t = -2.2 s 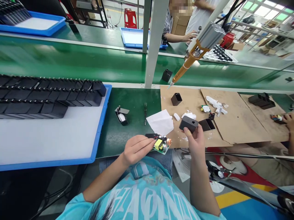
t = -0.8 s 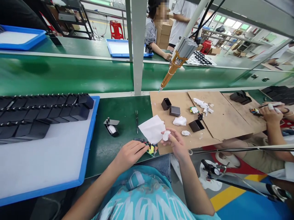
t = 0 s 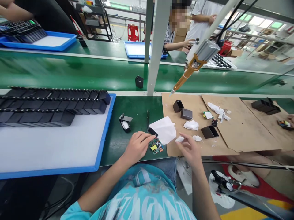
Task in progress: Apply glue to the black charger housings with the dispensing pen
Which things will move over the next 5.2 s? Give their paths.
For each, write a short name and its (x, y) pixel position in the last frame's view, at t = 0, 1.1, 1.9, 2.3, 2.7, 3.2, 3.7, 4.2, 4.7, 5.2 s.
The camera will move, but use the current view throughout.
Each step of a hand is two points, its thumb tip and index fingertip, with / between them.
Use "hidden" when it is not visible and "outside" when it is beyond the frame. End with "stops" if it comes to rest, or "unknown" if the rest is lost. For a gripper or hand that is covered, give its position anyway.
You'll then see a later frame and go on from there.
circuit board with black plug cover: (156, 146) (156, 147) (156, 147) (157, 144) (152, 139) (154, 142) stops
white putty lump: (180, 139) (184, 132) stops
black charger with open plug cover: (139, 81) (128, 85) (115, 117) stops
circuit board with black plug cover: (208, 116) (208, 116) (208, 116) (208, 116) (208, 116) (206, 115) (218, 108) (222, 122) (198, 136) (194, 142)
left hand: (148, 141)/(155, 137) (129, 92)/(128, 82) (127, 148)/(133, 140) (151, 149)/(150, 142) (157, 143)/(154, 138) (158, 144)/(157, 140) (158, 145)/(158, 140) (158, 145)/(158, 141) (158, 145)/(158, 141) (157, 144)/(156, 138)
right hand: (178, 143)/(179, 134) (175, 144)/(173, 138) (156, 156)/(159, 141) (157, 149)/(159, 137) (183, 139)/(185, 129) (204, 113)/(207, 110) (224, 104)/(222, 100) (242, 120)/(213, 105) (206, 134)/(197, 121) (198, 138)/(192, 129)

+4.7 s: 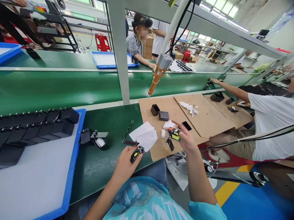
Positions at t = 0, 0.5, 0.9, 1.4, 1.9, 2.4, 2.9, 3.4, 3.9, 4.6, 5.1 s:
circuit board with black plug cover: (137, 153) (137, 152) (135, 151) (143, 152) hidden hidden hidden (134, 152) stops
circuit board with black plug cover: (175, 134) (173, 141) (172, 141) (172, 140) (172, 136) (175, 131) (171, 132) (168, 133) (171, 133) (165, 137) (165, 137)
white wiping cloth: (144, 135) (144, 135) (144, 135) (144, 135) (151, 137) (156, 145) (157, 144) (161, 143) (144, 141) stops
left hand: (141, 153)/(141, 149) (141, 152)/(139, 146) (139, 150)/(132, 147) (151, 148)/(151, 144) (150, 142)/(151, 142) (158, 140)/(155, 138) (158, 144)/(160, 138) (160, 151)/(165, 150) (144, 136)/(147, 134) (156, 142)/(156, 141) (154, 144)/(154, 140)
right hand: (179, 131)/(172, 121) (175, 136)/(170, 129) (175, 136)/(169, 128) (175, 136)/(170, 128) (176, 132)/(173, 125) (181, 125)/(172, 121) (179, 126)/(166, 122) (176, 128)/(165, 124) (177, 128)/(167, 127) (173, 131)/(163, 128) (173, 131)/(164, 128)

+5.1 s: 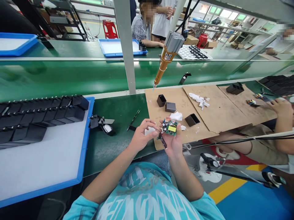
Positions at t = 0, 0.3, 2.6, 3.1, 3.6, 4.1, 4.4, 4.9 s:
white putty lump: (168, 125) (168, 125) (168, 125) (168, 125) (169, 122) (157, 124) (154, 122) (160, 118)
circuit board with black plug cover: (170, 127) (172, 129) (149, 114) (149, 116) (147, 113) (146, 117) (149, 114) (149, 116)
black charger with open plug cover: (183, 79) (183, 79) hidden (167, 91) stops
left hand: (158, 133)/(158, 130) (150, 145)/(156, 134) (145, 110)/(149, 115) (145, 110)/(149, 114) (142, 112)/(153, 118) (143, 112)/(150, 113) (144, 112)/(148, 113) (150, 118)/(155, 119)

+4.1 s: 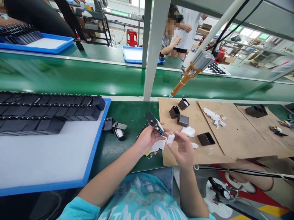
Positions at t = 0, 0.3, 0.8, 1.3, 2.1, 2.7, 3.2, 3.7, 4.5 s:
white putty lump: (171, 139) (168, 135) (175, 133) (174, 135) (177, 138) (171, 140) (169, 140) (171, 140) (169, 144)
circuit board with black plug cover: (158, 128) (163, 126) (164, 129) (166, 129) (169, 132) (166, 136) (167, 136) (167, 137) (169, 143)
left hand: (157, 122)/(164, 124) (159, 123)/(162, 125) (165, 131)/(170, 132) (167, 132)/(171, 130) (169, 138)/(167, 137) (169, 137)/(169, 137) (168, 135)/(170, 136) (167, 135)/(170, 142) (168, 136)/(173, 138)
right hand: (168, 144)/(175, 132) (165, 140)/(173, 131) (171, 137)/(181, 129) (170, 140)/(182, 132) (173, 141)/(180, 134) (170, 144)/(171, 131) (164, 145)/(167, 132) (167, 145)/(170, 131) (162, 149)/(172, 128)

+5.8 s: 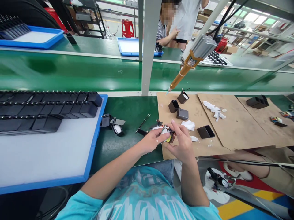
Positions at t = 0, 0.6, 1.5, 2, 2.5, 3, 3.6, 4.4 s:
white putty lump: (165, 134) (164, 134) (166, 137) (166, 140) (165, 137) (172, 134) (179, 137) (202, 154)
circuit board with black plug cover: (168, 134) (167, 134) (170, 134) (171, 135) (169, 135) (172, 132) (179, 135) (201, 154)
left hand: (171, 133)/(173, 136) (164, 125)/(173, 131) (167, 130)/(171, 133) (164, 130)/(177, 131) (170, 133)/(174, 137) (169, 131)/(175, 130) (172, 138)/(173, 130) (175, 111)/(173, 94)
right hand: (165, 137)/(173, 120) (162, 138)/(172, 120) (165, 139)/(172, 123) (169, 138)/(172, 124) (170, 140)/(171, 125) (167, 138)/(175, 124) (174, 140)/(183, 126) (206, 158)/(206, 146)

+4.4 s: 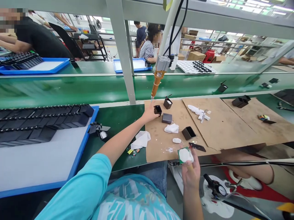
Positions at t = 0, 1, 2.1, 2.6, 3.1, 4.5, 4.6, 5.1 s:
white putty lump: (185, 155) (175, 152) (174, 151) (161, 131) (160, 131) (153, 145) stops
circuit board with black plug cover: (185, 156) (175, 152) (174, 152) (161, 132) (160, 132) (153, 146) stops
white wiping cloth: (141, 140) (141, 141) (143, 127) (146, 129) (148, 131) (148, 141) stops
black charger housing: (158, 111) (150, 129) (150, 129) (150, 130) (151, 130) (149, 144) stops
left hand: (160, 116)/(158, 101) (142, 132)/(144, 134) (141, 135)/(142, 132) (146, 140)/(147, 126) (152, 139)/(151, 120) (151, 156)/(148, 125) stops
right hand: (187, 158)/(190, 148) (177, 155)/(181, 143) (175, 154)/(180, 143) (166, 132)/(165, 125) (165, 131)/(164, 123) (151, 157)/(158, 135) (150, 157)/(158, 136) (150, 158)/(162, 135)

